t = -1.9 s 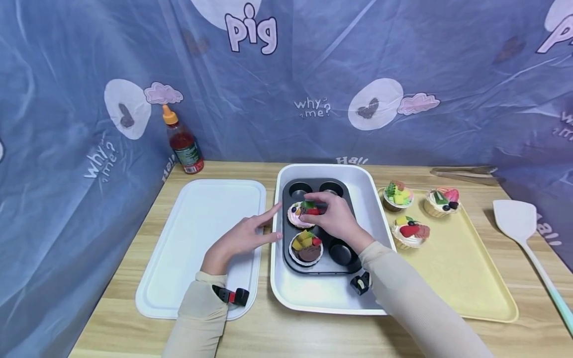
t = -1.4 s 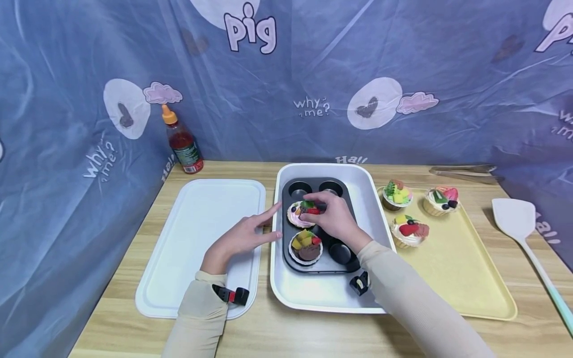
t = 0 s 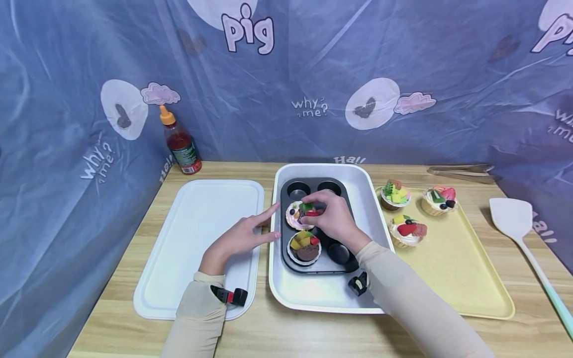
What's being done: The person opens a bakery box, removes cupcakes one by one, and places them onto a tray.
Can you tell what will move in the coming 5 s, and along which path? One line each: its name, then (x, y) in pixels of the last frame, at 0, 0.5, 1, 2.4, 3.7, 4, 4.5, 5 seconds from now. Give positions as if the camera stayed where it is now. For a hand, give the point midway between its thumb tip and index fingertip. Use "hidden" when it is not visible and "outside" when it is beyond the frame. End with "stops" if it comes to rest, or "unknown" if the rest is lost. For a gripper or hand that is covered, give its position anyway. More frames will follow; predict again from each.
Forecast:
pink frosted fruit cupcake: (301, 215) (301, 215) (303, 209) (356, 200) (460, 225) (466, 232) (464, 238) (458, 240)
right hand: (306, 212) (306, 214) (307, 207) (370, 193) (476, 218) (479, 225) (475, 231) (468, 232)

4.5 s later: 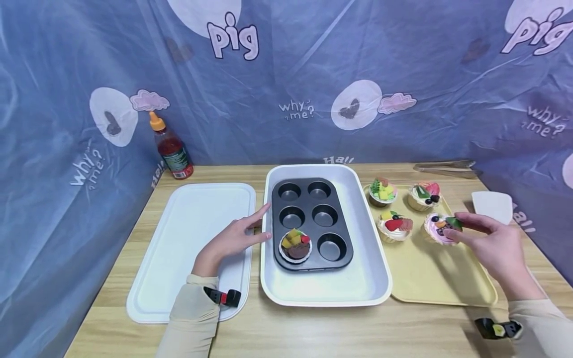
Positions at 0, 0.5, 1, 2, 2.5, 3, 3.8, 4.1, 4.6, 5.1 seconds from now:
right hand: (456, 224) (450, 225) (450, 224) (459, 211) (419, 194) (365, 189) (312, 208) (304, 216) (298, 226) (296, 237)

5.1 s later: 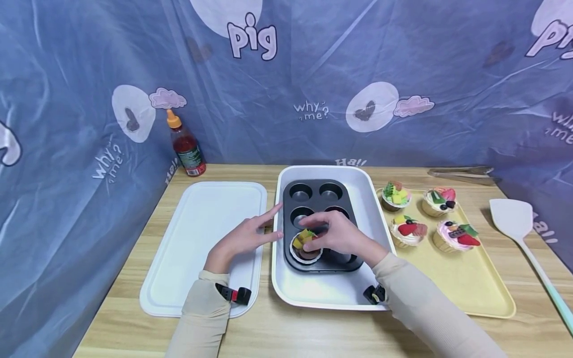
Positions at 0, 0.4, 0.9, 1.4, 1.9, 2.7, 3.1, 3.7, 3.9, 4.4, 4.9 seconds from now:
chocolate cupcake with yellow fruit: (306, 247) (307, 246) (306, 247) (306, 248) (306, 249) (306, 250) (306, 244) (318, 230) (331, 225) (384, 233) (423, 250)
right hand: (307, 238) (306, 242) (307, 243) (306, 245) (306, 247) (306, 252) (306, 247) (322, 227) (337, 221) (396, 226) (442, 244)

